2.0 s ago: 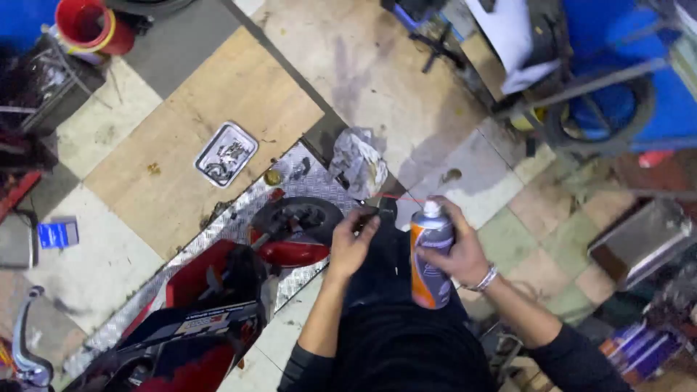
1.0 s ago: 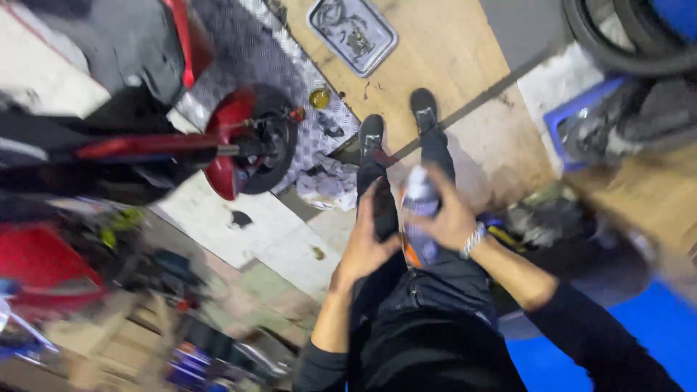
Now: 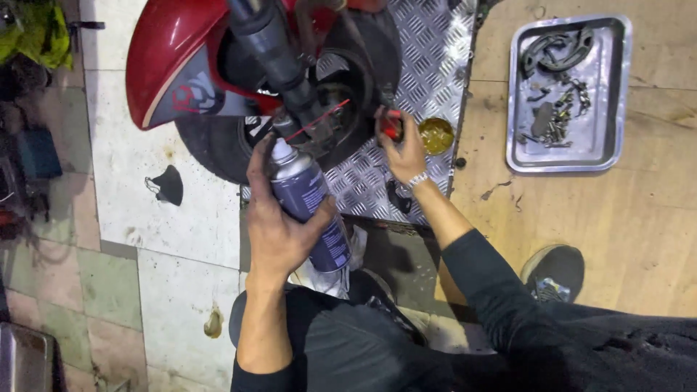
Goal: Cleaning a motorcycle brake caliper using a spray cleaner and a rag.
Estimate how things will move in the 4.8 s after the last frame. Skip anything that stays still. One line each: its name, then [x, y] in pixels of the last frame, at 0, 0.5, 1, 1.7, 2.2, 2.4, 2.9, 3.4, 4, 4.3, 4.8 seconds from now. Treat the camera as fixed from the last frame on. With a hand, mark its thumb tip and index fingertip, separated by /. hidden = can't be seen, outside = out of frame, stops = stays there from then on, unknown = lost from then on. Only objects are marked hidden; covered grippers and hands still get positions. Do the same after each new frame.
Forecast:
aerosol spray can with red straw: [309, 207] [327, 267] [329, 270] [320, 262] [321, 261] [320, 260] [321, 260] [316, 262] [313, 261] [303, 274] [298, 282]
red brake caliper: [390, 125] [378, 205] [365, 220] [366, 218] [365, 223] [365, 222] [367, 220] [366, 219] [363, 221] [363, 204] [363, 203]
left hand: [335, 205]/[264, 137] [357, 257]/[306, 193] [341, 247]/[287, 191] [321, 232]/[285, 193] [318, 229]/[287, 191] [319, 228]/[288, 190] [319, 228]/[287, 190] [309, 229]/[283, 194] [305, 230]/[281, 194] [303, 245]/[261, 200] [301, 255]/[260, 206]
right hand: [381, 134]/[396, 110] [401, 169]/[378, 165] [384, 172]/[373, 173] [379, 181]/[368, 196] [379, 180]/[371, 201] [379, 180]/[371, 200] [380, 181]/[371, 200] [381, 181]/[369, 197] [382, 182]/[367, 196] [385, 173]/[371, 180] [387, 167]/[370, 173]

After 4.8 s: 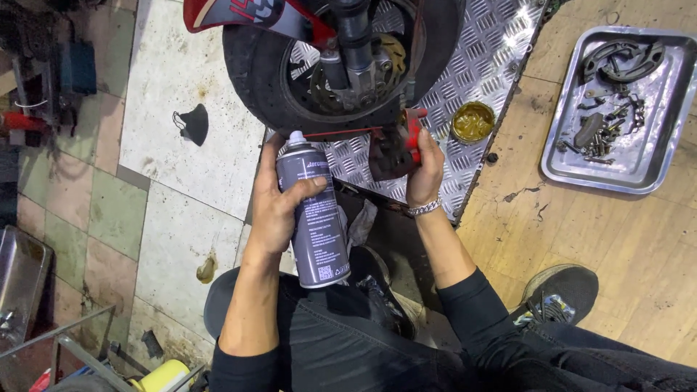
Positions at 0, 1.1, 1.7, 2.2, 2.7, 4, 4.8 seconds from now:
aerosol spray can with red straw: [311, 212] [323, 196] [326, 171] [328, 183] [328, 205] [326, 211] [325, 212]
red brake caliper: [395, 147] [439, 143] [473, 154] [453, 142] [402, 168] [394, 166] [394, 166]
left hand: [323, 183]/[291, 130] [344, 173]/[297, 110] [342, 145]/[295, 74] [347, 157]/[300, 89] [336, 172]/[315, 113] [332, 178]/[302, 120] [333, 179]/[302, 119]
right hand: [423, 129]/[404, 133] [438, 129]/[431, 138] [488, 136]/[476, 135] [454, 143]/[461, 126] [436, 144]/[412, 126] [429, 147]/[404, 132] [430, 149]/[407, 132]

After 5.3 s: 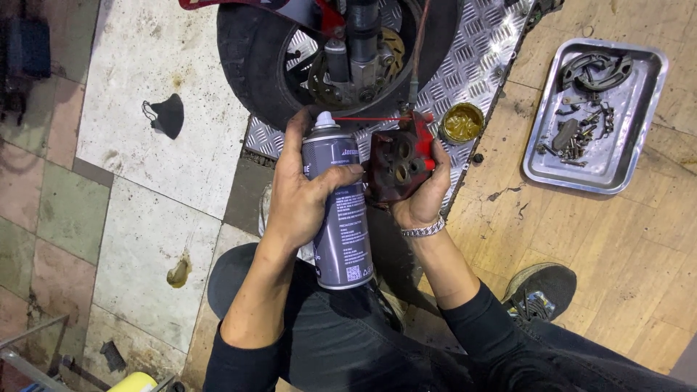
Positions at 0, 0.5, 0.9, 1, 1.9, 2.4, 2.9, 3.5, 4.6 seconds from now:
aerosol spray can with red straw: [338, 207] [333, 200] [354, 227] [360, 230] [390, 258] stops
red brake caliper: [401, 161] [409, 151] [434, 130] [433, 132] [477, 161] [478, 155] [484, 154] [468, 154] [470, 155]
left hand: [355, 171]/[320, 109] [346, 169]/[296, 110] [373, 238]/[336, 204] [379, 241]/[342, 211] [397, 274]/[384, 239] [348, 251]/[336, 229] [369, 205]/[352, 196] [355, 198]/[354, 192] [332, 210]/[331, 207]
right hand: [438, 145]/[413, 128] [439, 139]/[415, 127] [412, 134]/[432, 117] [406, 137]/[436, 119] [481, 146]/[460, 150] [481, 151]/[479, 146] [496, 144]/[476, 140] [481, 147]/[467, 141] [480, 145]/[466, 140]

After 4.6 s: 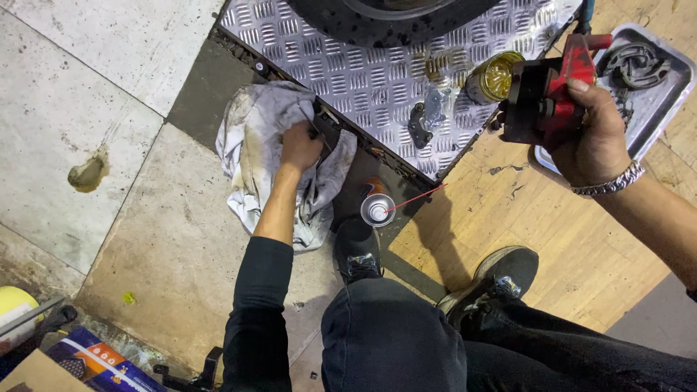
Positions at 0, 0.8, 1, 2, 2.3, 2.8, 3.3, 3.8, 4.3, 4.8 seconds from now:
red brake caliper: [549, 96] [548, 92] [550, 91] [551, 92] [548, 91] [519, 95] [512, 99] [528, 103] [523, 102] [498, 93]
dirty white rag: [278, 163] [278, 163] [278, 163] [281, 163] [280, 162] [348, 101] [376, 94] [412, 105] [424, 104] [422, 102]
thin metal pick: [314, 127] [318, 162] [329, 169] hidden hidden hidden hidden [484, 44] [495, 42] [505, 39]
left hand: [322, 136]/[319, 133] [323, 157]/[309, 125] [343, 180]/[330, 155] [340, 172]/[328, 165] [357, 180]/[329, 180] [471, 50]/[431, 87] [541, 36]/[502, 47] [492, 59]/[490, 43] [537, 54]/[532, 47] [501, 46]/[502, 40]
right hand: [572, 84]/[549, 76] [572, 79]/[541, 66] [572, 80]/[537, 74] [574, 81]/[544, 71] [577, 83]/[560, 72] [568, 83]/[532, 58] [548, 99]/[522, 70] [581, 94]/[515, 74] [573, 92]/[534, 62] [530, 102]/[501, 78]

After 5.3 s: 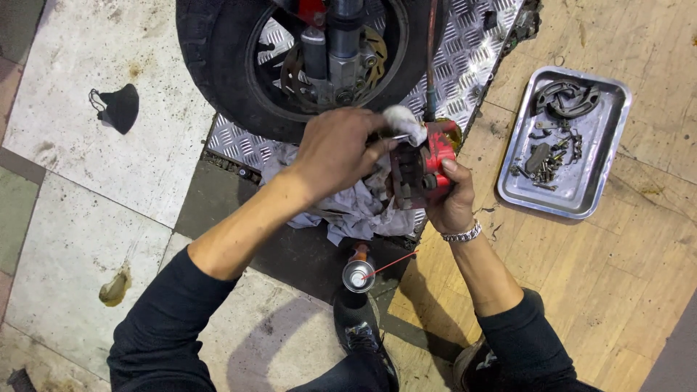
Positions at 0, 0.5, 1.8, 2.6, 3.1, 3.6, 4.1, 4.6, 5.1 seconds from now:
red brake caliper: [423, 167] [421, 167] [406, 166] [410, 168] [420, 167] [431, 178] [435, 177] [417, 155] [417, 130]
thin metal pick: [396, 137] [408, 131] [399, 123] [393, 128] [377, 134] [384, 144] [393, 143] hidden hidden
left hand: [392, 148]/[388, 139] [414, 139]/[423, 114] [402, 145]/[406, 140] [402, 138]/[399, 134] [352, 141]/[347, 138] [368, 151]/[360, 144] [379, 148]/[372, 140] [294, 192]/[291, 186] [331, 188]/[331, 176]
right hand: [448, 168]/[426, 155] [443, 166]/[419, 152] [420, 171]/[405, 164] [433, 170]/[415, 152] [451, 166]/[423, 148] [465, 164]/[402, 173] [461, 162]/[414, 160] [433, 157]/[416, 144] [418, 146]/[419, 134]

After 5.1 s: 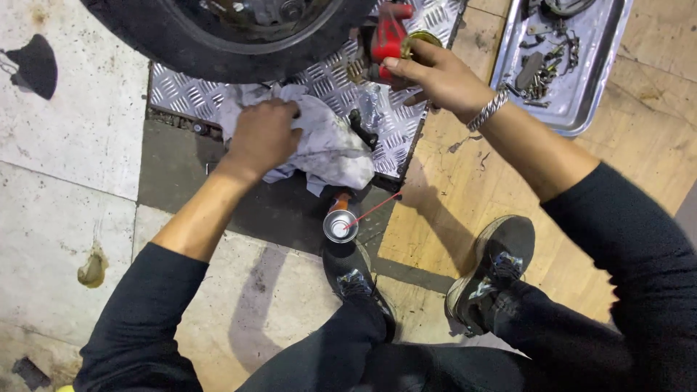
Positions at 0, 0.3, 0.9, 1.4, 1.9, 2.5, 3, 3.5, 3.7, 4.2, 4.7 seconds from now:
red brake caliper: [384, 44] [375, 13] stops
dirty white rag: [310, 139] [311, 135] [288, 134] stops
dark metal caliper bracket: [415, 96] [449, 88] [428, 118] [374, 148] [354, 172] [353, 180] [351, 186] [348, 189] [351, 192] [351, 186] [333, 190]
small black rubber boot: hidden [436, 103] [419, 116] [357, 148] [333, 173] [340, 183] [341, 189] [337, 181] [338, 183] [338, 181] [307, 191]
left hand: [297, 131]/[296, 117] [318, 134]/[314, 125] [239, 159]/[235, 154] [212, 177]/[210, 167] [325, 198]/[308, 174] [335, 193]/[325, 179] [337, 199]/[329, 187] [330, 192]/[338, 181] [331, 190]/[343, 182] [325, 191]/[331, 173] [307, 200]/[293, 187]
right hand: [388, 64]/[389, 50] [435, 76]/[435, 79] [411, 125]/[419, 108] [354, 160]/[353, 133] [334, 183]/[326, 163] [343, 196]/[335, 168] [346, 194]/[339, 174] [331, 194]/[331, 167] [332, 194]/[333, 167] [335, 191]/[339, 168] [313, 195]/[308, 182]

